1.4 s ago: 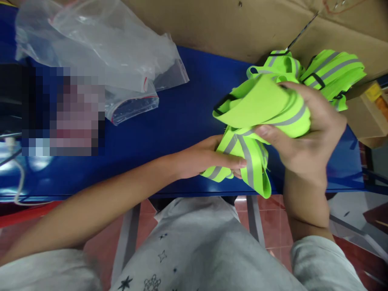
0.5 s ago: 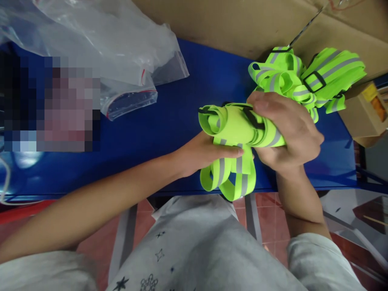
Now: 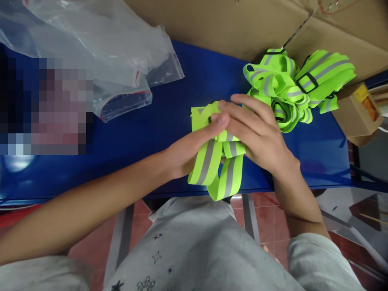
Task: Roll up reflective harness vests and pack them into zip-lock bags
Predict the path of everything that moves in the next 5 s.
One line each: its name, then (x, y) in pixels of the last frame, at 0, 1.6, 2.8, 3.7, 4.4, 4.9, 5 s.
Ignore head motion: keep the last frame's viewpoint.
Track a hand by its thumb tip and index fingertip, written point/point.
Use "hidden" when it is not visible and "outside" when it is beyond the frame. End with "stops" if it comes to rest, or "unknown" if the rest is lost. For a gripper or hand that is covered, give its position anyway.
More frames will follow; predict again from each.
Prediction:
neon green reflective harness vest: (218, 145) (205, 108) (241, 121) (232, 126) (232, 126) (227, 134) (226, 129)
clear zip-lock bag: hidden hidden hidden (211, 84) (206, 83) (204, 95) (199, 90)
right hand: (232, 136)/(212, 121) (218, 138)/(197, 124) (243, 119)/(233, 112) (223, 122)/(222, 117) (226, 114)/(221, 119) (222, 127)/(219, 122) (223, 121)/(222, 112)

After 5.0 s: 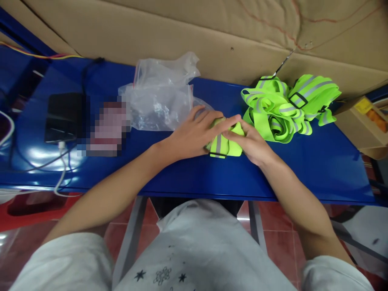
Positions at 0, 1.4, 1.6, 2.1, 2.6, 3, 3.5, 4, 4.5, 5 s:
neon green reflective harness vest: (226, 138) (224, 139) (220, 139) (219, 143) (221, 135) (222, 138) (222, 137) (226, 137) (222, 130) (221, 138)
clear zip-lock bag: (203, 109) (196, 111) (192, 111) (192, 117) (189, 111) (190, 107) (195, 102) (201, 102) (205, 103) (205, 105)
left hand: (209, 138)/(237, 117) (211, 147)/(227, 121) (210, 149)/(224, 120) (212, 154)/(222, 127) (215, 143)/(226, 115) (212, 139)/(230, 115) (217, 136)/(236, 113) (228, 134)/(248, 118) (228, 135)/(228, 111) (228, 142)/(228, 127)
right hand: (221, 131)/(223, 125) (223, 128)/(230, 126) (224, 132)/(220, 127) (222, 137)/(218, 133) (225, 132)/(225, 126) (221, 133)/(218, 129) (223, 135)/(228, 131) (222, 133)/(237, 122) (225, 141)/(224, 126) (218, 151)/(223, 119)

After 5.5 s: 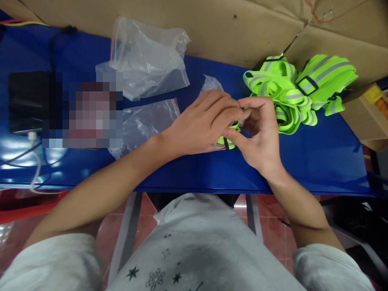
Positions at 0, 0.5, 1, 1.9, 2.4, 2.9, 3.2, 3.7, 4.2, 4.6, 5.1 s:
neon green reflective harness vest: (228, 133) (228, 122) (233, 126) (211, 113) (211, 113) (211, 112) (221, 98) (233, 140) (221, 149) (216, 144) (220, 147)
clear zip-lock bag: (212, 87) (230, 120) (211, 80) (212, 110) (218, 125) (210, 112) (220, 96) (246, 123) (225, 134) (220, 129) (225, 131)
left hand: (232, 134)/(241, 119) (244, 147)/(247, 108) (244, 153)/(252, 105) (237, 141)/(236, 144) (236, 140)/(243, 141) (247, 172)/(232, 164) (242, 172)/(248, 165) (238, 151)/(234, 122) (225, 100)/(226, 113) (214, 86)/(221, 99) (215, 87)/(226, 100)
right hand: (217, 132)/(236, 106) (221, 137)/(233, 107) (226, 127)/(239, 118) (239, 141)/(240, 132) (235, 137)/(234, 120) (230, 142)/(221, 132) (236, 141)/(225, 133) (304, 73)/(252, 95) (244, 117)/(242, 100) (265, 98)/(261, 100) (263, 106)/(257, 117)

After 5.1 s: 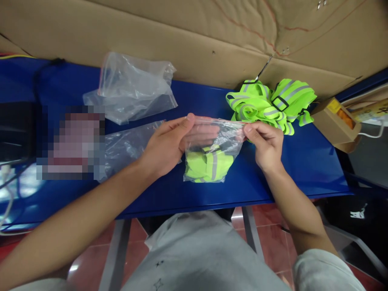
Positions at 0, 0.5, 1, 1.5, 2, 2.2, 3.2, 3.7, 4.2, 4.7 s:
neon green reflective harness vest: (209, 165) (202, 173) (195, 173) (203, 164) (206, 166) (208, 168) (219, 177) (222, 175) (217, 182) (205, 188)
clear zip-lock bag: (212, 150) (207, 157) (204, 156) (208, 148) (211, 148) (213, 150) (222, 163) (223, 162) (220, 167) (213, 172)
left hand: (199, 114)/(210, 123) (208, 156)/(212, 144) (196, 137)/(185, 126) (208, 122)/(212, 126) (202, 119)/(215, 119) (204, 121)/(218, 120) (224, 140)/(231, 132) (228, 146)/(232, 122) (228, 155)/(236, 120) (225, 155)/(226, 111)
right hand: (243, 126)/(240, 135) (242, 136)/(238, 129) (244, 136)/(240, 130) (242, 129)/(247, 134) (242, 132)/(245, 136) (240, 133)/(243, 137) (235, 149)/(239, 151) (234, 146)/(236, 149) (225, 146)/(229, 147) (218, 150)/(218, 149)

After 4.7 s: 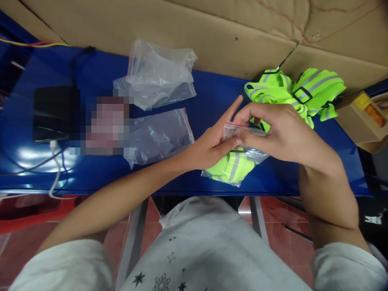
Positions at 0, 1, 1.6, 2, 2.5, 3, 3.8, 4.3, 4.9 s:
neon green reflective harness vest: (230, 167) (227, 159) (220, 161) (204, 153) (236, 90) (207, 49) (223, 85) stops
clear zip-lock bag: (235, 155) (231, 148) (227, 144) (204, 134) (224, 76) (194, 43) (217, 80) stops
clear zip-lock bag: (158, 137) (158, 137) (158, 137) (158, 137) (195, 131) (215, 148) (181, 133) (175, 134) (175, 134)
left hand: (246, 141)/(250, 98) (246, 145)/(247, 131) (213, 168)/(202, 147) (195, 163)/(183, 142) (207, 157)/(210, 141) (217, 170)/(221, 160) (199, 157)/(200, 146) (243, 163)/(249, 156) (257, 152)/(264, 99)
right hand: (239, 136)/(240, 135) (241, 123)/(237, 120) (259, 144)/(256, 97) (217, 168)/(207, 154) (232, 111)/(241, 80) (214, 72)/(212, 43) (265, 138)/(272, 123) (308, 94)/(330, 77) unknown

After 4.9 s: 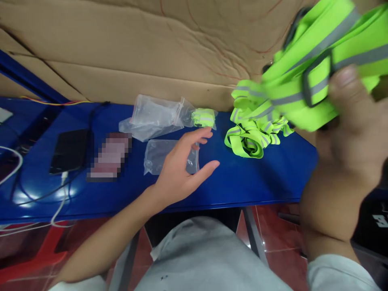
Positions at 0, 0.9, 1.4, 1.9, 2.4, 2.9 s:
neon green reflective harness vest: (321, 73) (179, 209) (217, 188) (239, 186) (230, 182) (229, 185)
right hand: (334, 72)/(351, 15) (227, 180)/(209, 173) (264, 176)/(258, 158) (288, 156)/(283, 145) (272, 165)/(265, 148) (206, 182)/(198, 147)

